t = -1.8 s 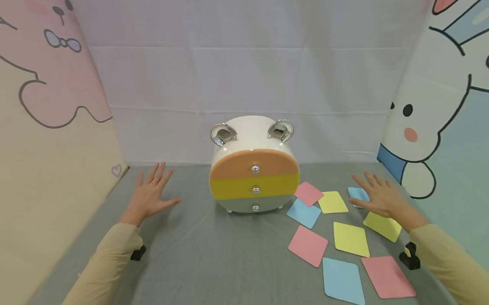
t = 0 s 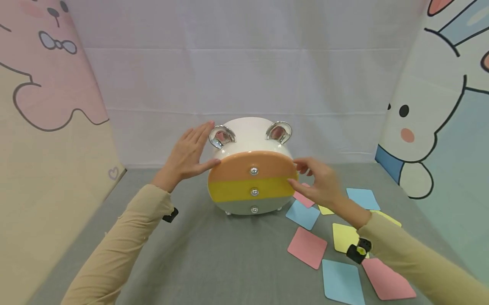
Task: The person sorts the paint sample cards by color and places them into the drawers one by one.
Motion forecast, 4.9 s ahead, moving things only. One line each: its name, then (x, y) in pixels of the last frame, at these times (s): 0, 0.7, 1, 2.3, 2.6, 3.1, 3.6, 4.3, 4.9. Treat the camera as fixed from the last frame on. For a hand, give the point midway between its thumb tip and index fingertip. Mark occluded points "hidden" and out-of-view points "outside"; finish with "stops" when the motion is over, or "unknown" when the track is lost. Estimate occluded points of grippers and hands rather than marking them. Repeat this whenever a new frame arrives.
orange drawer with silver knob: (254, 167) (254, 167) (253, 167) (253, 172) (255, 180) (255, 190) (256, 194) stops
right hand: (291, 172) (260, 172) (254, 172) (254, 182) (255, 191) (256, 205) (257, 210) (293, 198) (344, 210)

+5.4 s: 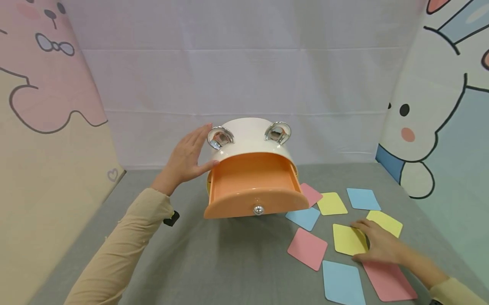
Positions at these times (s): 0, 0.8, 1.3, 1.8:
yellow paint sample card: (350, 241) (351, 227) (343, 184) (295, 163)
right hand: (348, 241) (350, 229) (342, 187) (296, 165)

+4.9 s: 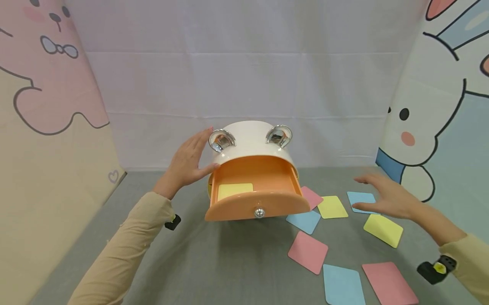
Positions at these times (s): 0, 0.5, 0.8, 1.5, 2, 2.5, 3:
yellow paint sample card: (384, 230) (384, 230) (384, 230) (383, 229) (376, 219) (357, 197) (323, 170)
right hand: (352, 194) (382, 221) (389, 231) (390, 236) (383, 227) (363, 203) (331, 176)

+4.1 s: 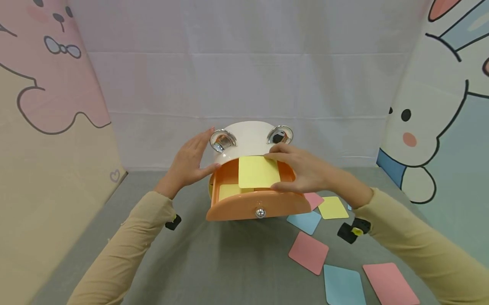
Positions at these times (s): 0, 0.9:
yellow paint sample card: (259, 172) (259, 187)

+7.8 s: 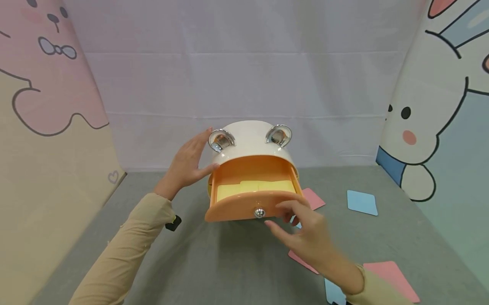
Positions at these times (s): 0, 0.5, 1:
right hand: (271, 217) (258, 216) (257, 212)

